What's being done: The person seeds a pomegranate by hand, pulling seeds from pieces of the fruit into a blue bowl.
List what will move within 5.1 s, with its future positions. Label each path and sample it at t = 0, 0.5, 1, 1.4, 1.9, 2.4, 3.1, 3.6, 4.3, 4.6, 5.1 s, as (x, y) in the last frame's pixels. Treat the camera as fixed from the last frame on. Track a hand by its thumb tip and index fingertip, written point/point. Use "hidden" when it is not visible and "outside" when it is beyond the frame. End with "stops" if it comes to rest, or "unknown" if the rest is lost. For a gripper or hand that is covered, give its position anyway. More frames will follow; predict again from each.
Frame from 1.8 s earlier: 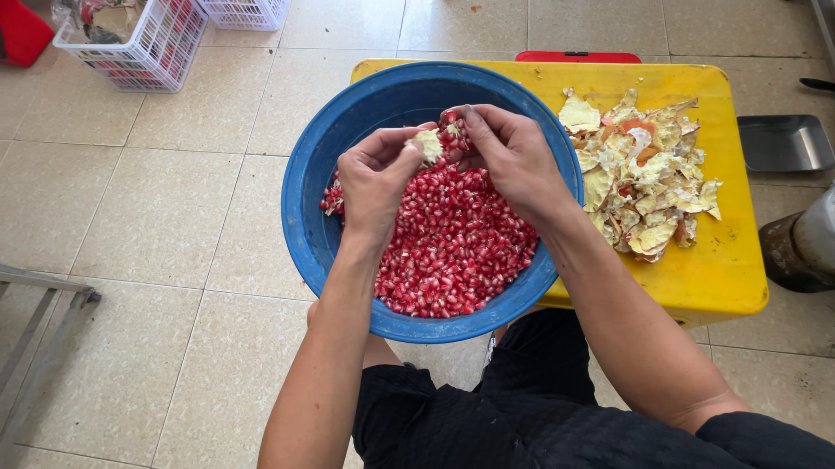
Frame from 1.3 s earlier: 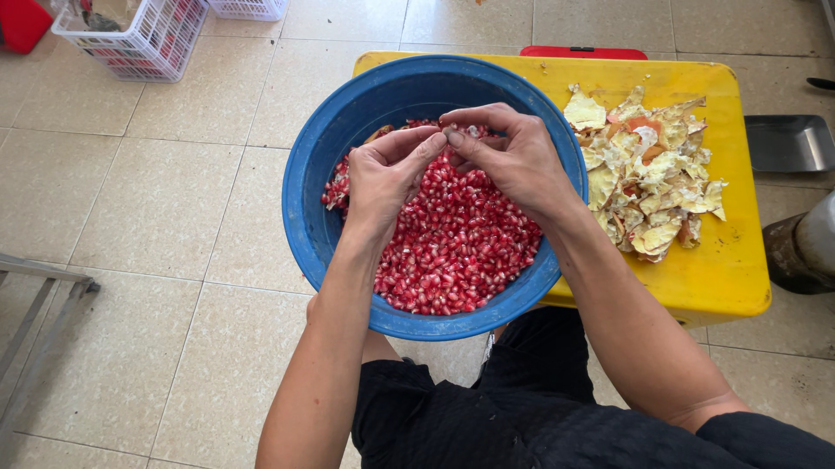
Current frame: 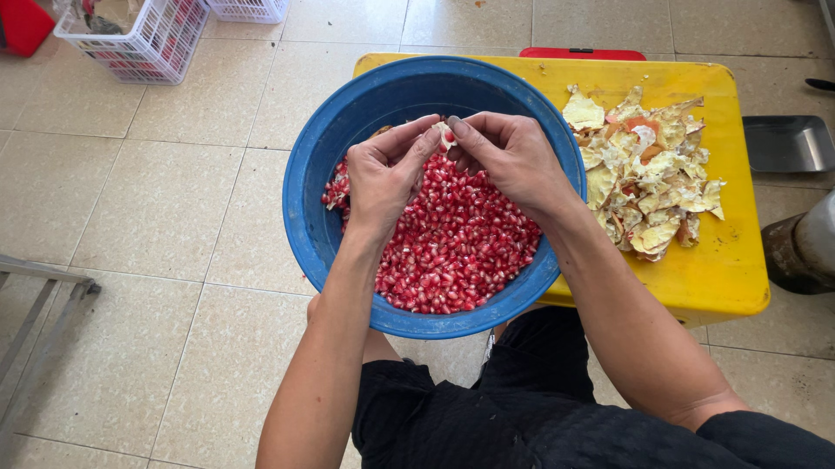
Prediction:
small pale pomegranate pith piece: hidden hidden hidden hidden hidden (411, 185) (407, 185) (398, 173) (408, 182) stops
left hand: (435, 137)/(436, 122) (430, 131)/(431, 120) (429, 131)/(432, 129) (443, 145)/(439, 117) (437, 139)/(440, 123) (434, 135)/(445, 136) (428, 129)/(439, 129) (407, 123)/(425, 115) (427, 129)/(439, 129) (432, 136)/(437, 134) (402, 125)/(423, 132)
right hand: (454, 127)/(443, 138) (463, 123)/(449, 134) (456, 128)/(445, 132) (463, 131)/(452, 125) (468, 120)/(454, 108) (460, 124)/(450, 119) (453, 140)/(445, 114) (447, 149)/(448, 144) (448, 139)/(446, 137) (448, 136)/(453, 130) (507, 113)/(505, 106)

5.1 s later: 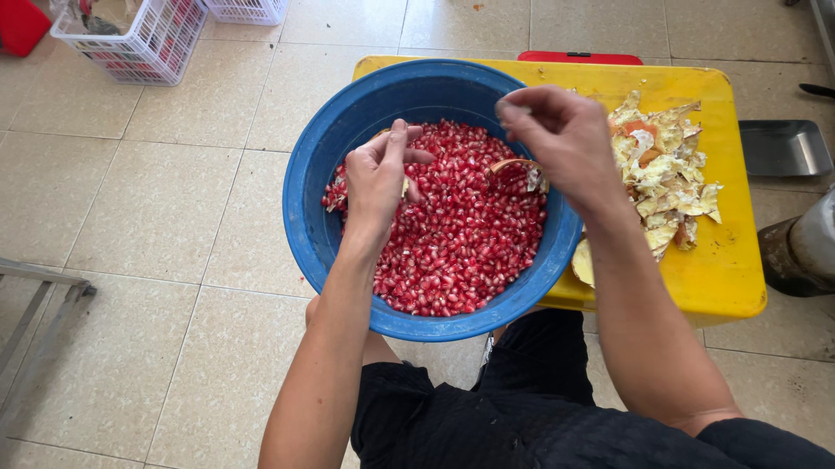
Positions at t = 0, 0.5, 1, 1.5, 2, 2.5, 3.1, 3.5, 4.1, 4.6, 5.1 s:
small pale pomegranate pith piece: (404, 186) (406, 145) (392, 136) (396, 136) (408, 131) (423, 123) (431, 124) (432, 123) (420, 122) stops
left hand: (400, 124)/(421, 131) (405, 151)/(412, 117) (396, 141)/(393, 110) (401, 144)/(398, 116) (415, 134)/(413, 111) (420, 132)/(418, 117) (423, 135)/(423, 117) (423, 136)/(426, 121) (413, 128)/(413, 120) (404, 126)/(396, 102) (409, 134)/(415, 109)
right hand: (505, 112)/(504, 106) (632, 124)/(637, 112) (441, 176)/(426, 168) (440, 140)/(439, 132) (427, 138)/(426, 115) (438, 115)/(429, 112) (448, 107)/(434, 110) (447, 106)/(434, 114) (440, 123)/(438, 114) (453, 114)/(445, 106) (443, 119)/(434, 105)

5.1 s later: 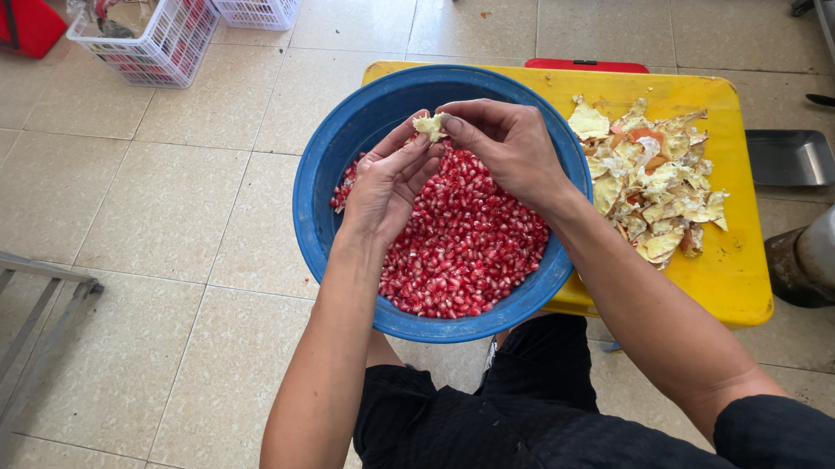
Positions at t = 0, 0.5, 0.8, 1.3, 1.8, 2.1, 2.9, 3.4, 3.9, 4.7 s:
small pale pomegranate pith piece: (431, 126) (417, 121) (511, 110) hidden hidden hidden hidden hidden hidden hidden
large pomegranate chunk with rind: hidden hidden hidden (390, 146) (389, 148) (389, 145) (407, 156) (403, 153) (423, 157) (430, 139)
left hand: (418, 139)/(425, 115) (402, 133)/(409, 109) (402, 123)/(409, 116) (308, 131)/(314, 113) (309, 127)/(316, 110) (309, 123)/(321, 107) (391, 117)/(410, 131) (365, 115)/(399, 157) (381, 110)/(410, 161) (419, 122)/(426, 127)
right hand: (452, 125)/(443, 112) (450, 146)/(437, 110) (523, 118)/(519, 92) (495, 165)/(483, 148) (387, 169)/(391, 146) (381, 157)/(390, 132) (435, 158)/(424, 143) (414, 141)/(409, 132) (449, 127)/(434, 136) (444, 122)/(442, 103)

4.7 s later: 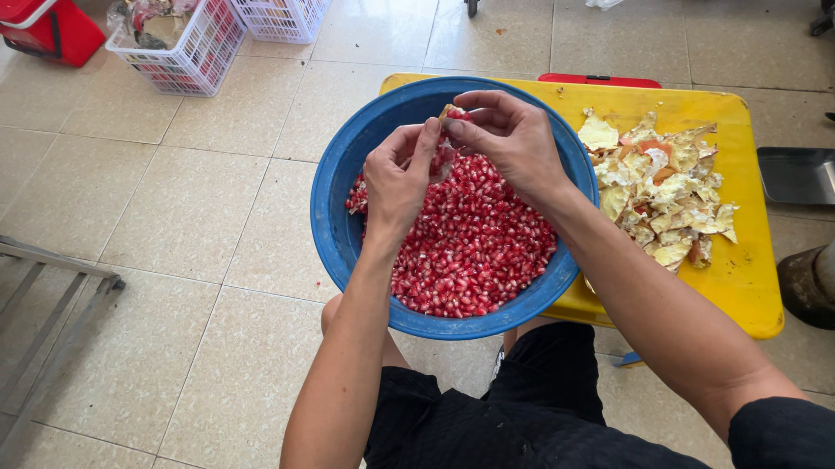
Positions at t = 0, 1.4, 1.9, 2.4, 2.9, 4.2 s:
large pomegranate chunk with rind: (444, 143) (436, 172) (434, 171) (430, 168) (433, 186) (428, 180)
left hand: (433, 127)/(440, 133) (419, 130)/(429, 139) (420, 130)/(424, 144) (412, 128)/(415, 140) (429, 136)/(436, 149) (400, 125)/(403, 105)
right hand: (458, 127)/(455, 110) (451, 132)/(445, 130) (445, 142)/(442, 133) (459, 121)/(449, 140) (450, 129)/(461, 149) (514, 163)/(511, 155)

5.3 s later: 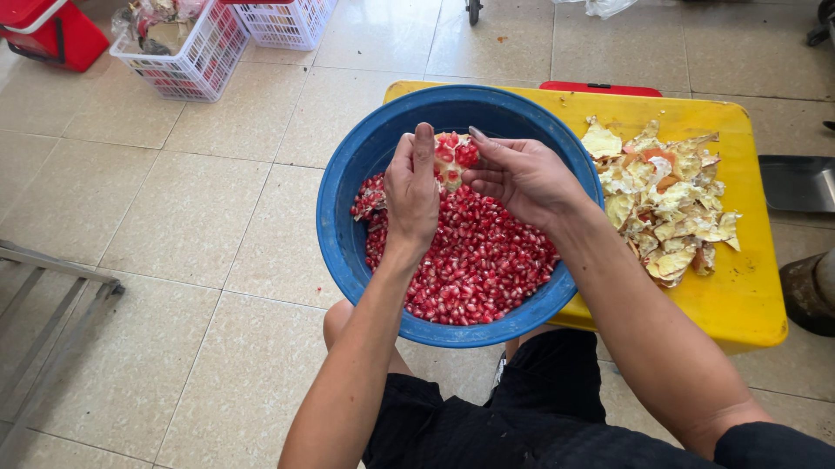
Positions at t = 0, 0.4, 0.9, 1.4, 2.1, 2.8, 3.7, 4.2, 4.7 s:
large pomegranate chunk with rind: (451, 159) (470, 154) (472, 163) (458, 180) (451, 220) (455, 215) (452, 214) (450, 216) (448, 221)
flat pomegranate rind piece with seeds: hidden hidden hidden (500, 157) (476, 169) (473, 138) (466, 152) (465, 169) (467, 178)
left hand: (420, 126)/(429, 165) (475, 169)/(459, 147) (464, 176)/(463, 149) (458, 183)/(471, 156) (464, 164)/(464, 153) (457, 155)/(459, 136) (451, 150)/(453, 140) (452, 155)/(455, 147) (458, 156)/(461, 150)
right hand: (483, 135)/(468, 144) (507, 125)/(494, 142) (508, 131)/(495, 144) (539, 125)/(530, 139) (501, 130)/(492, 131) (500, 132)/(491, 117) (486, 147)/(480, 120) (471, 170)/(474, 132) (481, 156)/(475, 143)

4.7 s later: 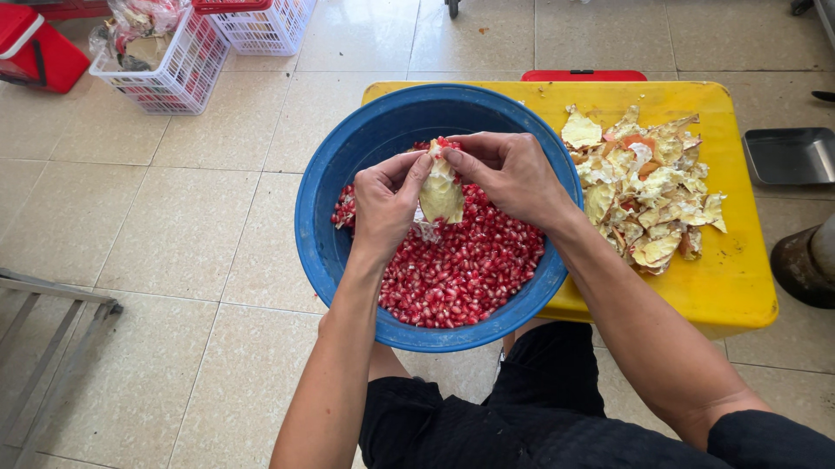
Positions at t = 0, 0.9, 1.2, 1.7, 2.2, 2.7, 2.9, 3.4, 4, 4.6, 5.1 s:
flat pomegranate rind piece with seeds: (441, 180) (446, 171) (440, 159) (440, 155) (440, 155) (435, 150) (433, 148) (427, 143) (432, 145) (437, 133) (458, 164)
left hand: (429, 159)/(433, 152) (434, 158)/(437, 146) (426, 154)/(430, 141) (426, 149)/(426, 142) (427, 158)/(432, 148) (418, 157)/(424, 145) (420, 157)/(424, 143) (413, 152)/(416, 139) (417, 149)/(417, 138) (425, 155)/(426, 141) (428, 159)/(436, 146)
right hand: (451, 157)/(447, 144) (455, 141)/(450, 136) (452, 167)/(447, 125) (451, 155)/(445, 133) (440, 147)/(440, 136) (433, 158)/(425, 129) (440, 156)/(426, 128) (437, 163)/(441, 135) (453, 157)/(457, 145) (503, 120)/(503, 119) (474, 164)/(475, 137)

